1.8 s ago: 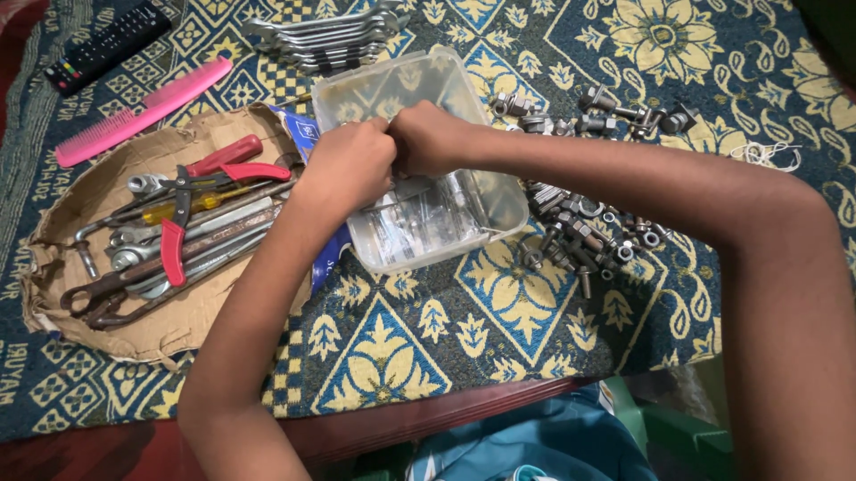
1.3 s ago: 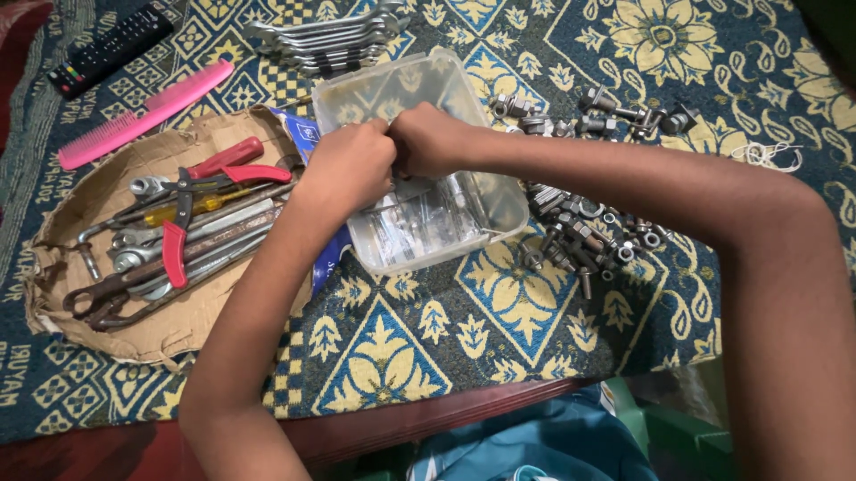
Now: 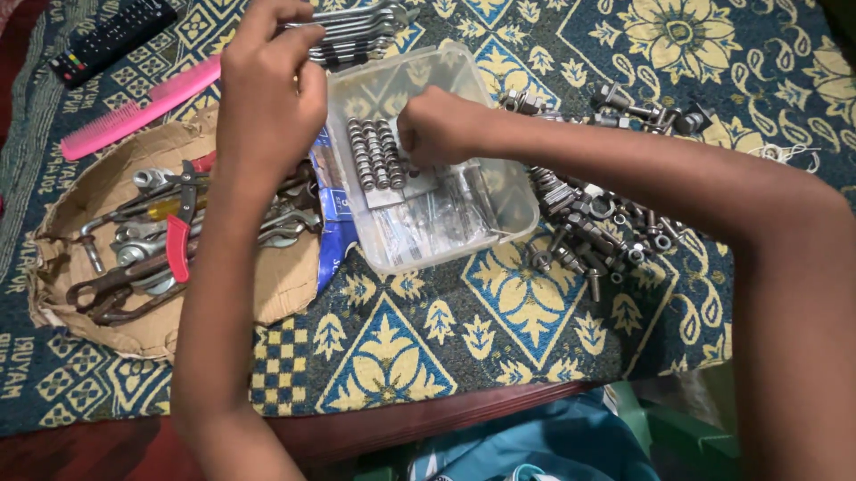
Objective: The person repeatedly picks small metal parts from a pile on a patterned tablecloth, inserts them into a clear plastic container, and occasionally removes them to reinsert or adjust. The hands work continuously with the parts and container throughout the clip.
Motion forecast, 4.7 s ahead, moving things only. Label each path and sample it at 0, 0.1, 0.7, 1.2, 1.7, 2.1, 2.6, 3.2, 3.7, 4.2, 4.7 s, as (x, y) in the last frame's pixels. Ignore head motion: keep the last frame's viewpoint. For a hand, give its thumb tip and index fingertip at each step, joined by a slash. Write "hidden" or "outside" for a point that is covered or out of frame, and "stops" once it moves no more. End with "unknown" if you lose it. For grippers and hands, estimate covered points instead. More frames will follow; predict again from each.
left hand: (299, 67)/(318, 37) (296, 65)/(317, 38) (293, 65)/(315, 44) (296, 67)/(317, 45) (296, 72)/(319, 48) (295, 71)/(317, 46) (292, 70)/(313, 45) (318, 71)/(340, 54) (358, 93)/(381, 83) (367, 100)/(383, 94) (363, 98)/(376, 90)
right hand: (419, 163)/(410, 148) (416, 179)/(401, 130) (404, 206)/(384, 114) (405, 190)/(377, 127) (398, 191)/(371, 122) (390, 193)/(359, 134) (378, 198)/(354, 137) (378, 182)/(347, 127) (404, 191)/(387, 125) (400, 195)/(378, 125) (378, 195)/(358, 133)

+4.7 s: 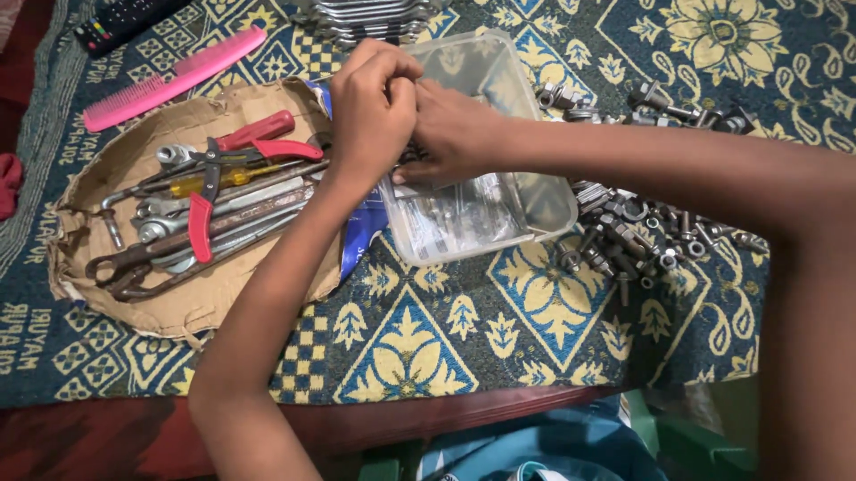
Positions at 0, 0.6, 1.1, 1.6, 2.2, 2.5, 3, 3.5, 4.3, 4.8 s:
left hand: (397, 77)/(411, 70) (391, 77)/(408, 71) (388, 78)/(404, 74) (389, 78)/(406, 74) (389, 78)/(412, 77) (389, 76)/(411, 79) (389, 79)/(410, 82) (396, 104)/(421, 102) (417, 124)/(451, 110) (426, 119)/(461, 104)
right hand: (403, 180)/(388, 114) (411, 185)/(398, 109) (422, 181)/(405, 110) (437, 167)/(419, 118) (500, 134)/(494, 83) (587, 119)/(590, 105) (664, 94)/(662, 88) (695, 92)/(689, 85) (622, 184)/(623, 156) (629, 188)/(644, 145)

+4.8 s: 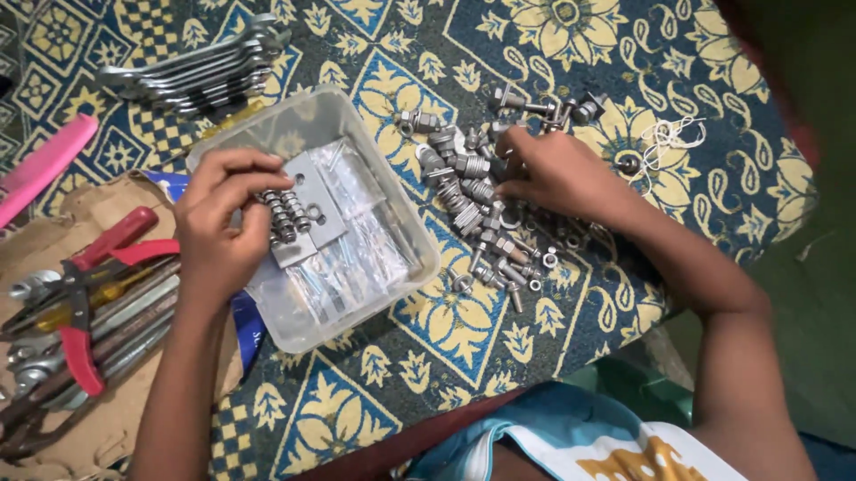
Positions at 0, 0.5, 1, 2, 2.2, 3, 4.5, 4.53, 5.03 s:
flat metal ring spanner: hidden hidden (496, 148) (536, 98) (536, 98) (536, 98) (518, 37) (511, 42) (233, 211)
left hand: (254, 204)/(283, 181) (259, 194)/(286, 173) (248, 199)/(275, 178) (234, 179)/(271, 164) (232, 176)/(267, 161) (221, 168)/(250, 173) unknown
right hand: (497, 195)/(502, 147) (498, 197)/(492, 142) (529, 171)/(523, 119) (625, 89)/(622, 70) (629, 110)/(620, 91) (588, 88)/(592, 75) (581, 86)/(564, 71) (574, 92)/(557, 74) (306, 293)/(291, 292)

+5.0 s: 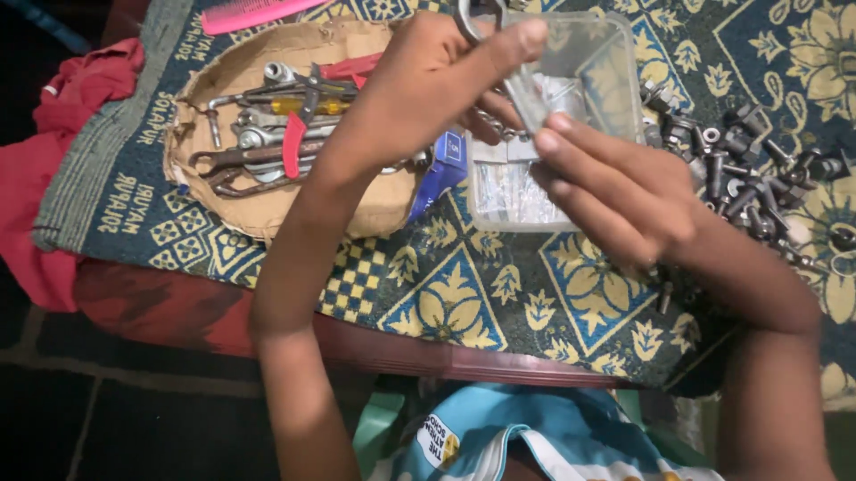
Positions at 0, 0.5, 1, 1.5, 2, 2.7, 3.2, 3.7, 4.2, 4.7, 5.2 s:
flat metal ring spanner: (519, 86) (563, 120) (599, 101) (597, 160) (597, 160) (559, 151) (567, 132) (579, 138) (657, 135) (640, 127) (563, 126)
left hand: (536, 30)/(536, 75) (586, 100)/(567, 111) (561, 86)/(555, 56) (552, 91)/(541, 77) (549, 135)/(543, 120) (548, 163)/(531, 110) (554, 170)/(551, 100) (552, 150)/(564, 87) (565, 166)/(555, 123) (567, 153)/(566, 105) (532, 39)/(530, 31)
right hand: (546, 183)/(565, 168) (605, 101)/(602, 36) (644, 60)/(635, 44) (723, 16)/(735, 9) (608, 118)/(608, 102) (560, 90)/(563, 86) (581, 58)/(581, 45) (600, 88)/(605, 69) (737, 103)/(755, 72) (706, 89)/(715, 66) (592, 61)/(590, 51)

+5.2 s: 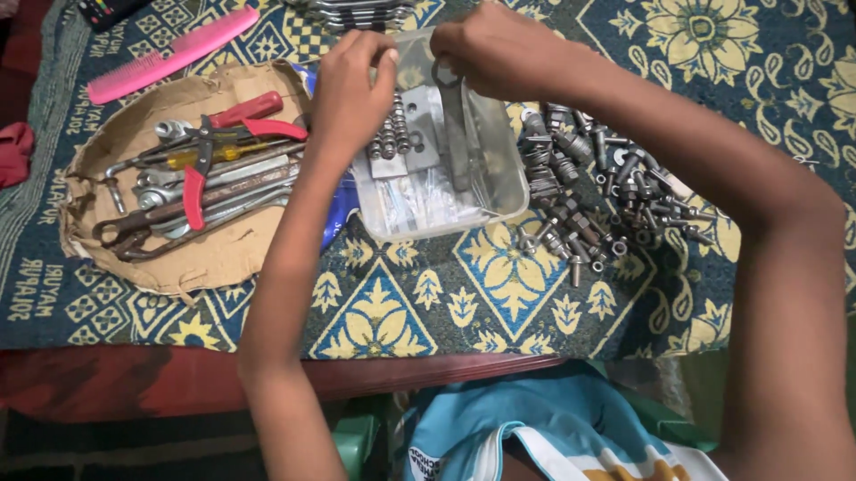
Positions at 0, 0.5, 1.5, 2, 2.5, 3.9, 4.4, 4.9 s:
flat metal ring spanner: (453, 127) (450, 142) (445, 152) (435, 167) (433, 161) stops
left hand: (391, 54)/(389, 47) (393, 62)/(386, 58) (395, 74)/(385, 72) (397, 78)/(386, 76) (410, 94)/(399, 89) (459, 163)/(472, 150) (498, 154)/(510, 127) (504, 129)/(512, 114)
right hand: (450, 64)/(448, 56) (446, 86)/(442, 75) (466, 131)/(458, 106) (453, 150)/(461, 129) (483, 109)/(482, 78) (729, 138)/(736, 136) (747, 187)/(750, 166) (718, 197)/(720, 166)

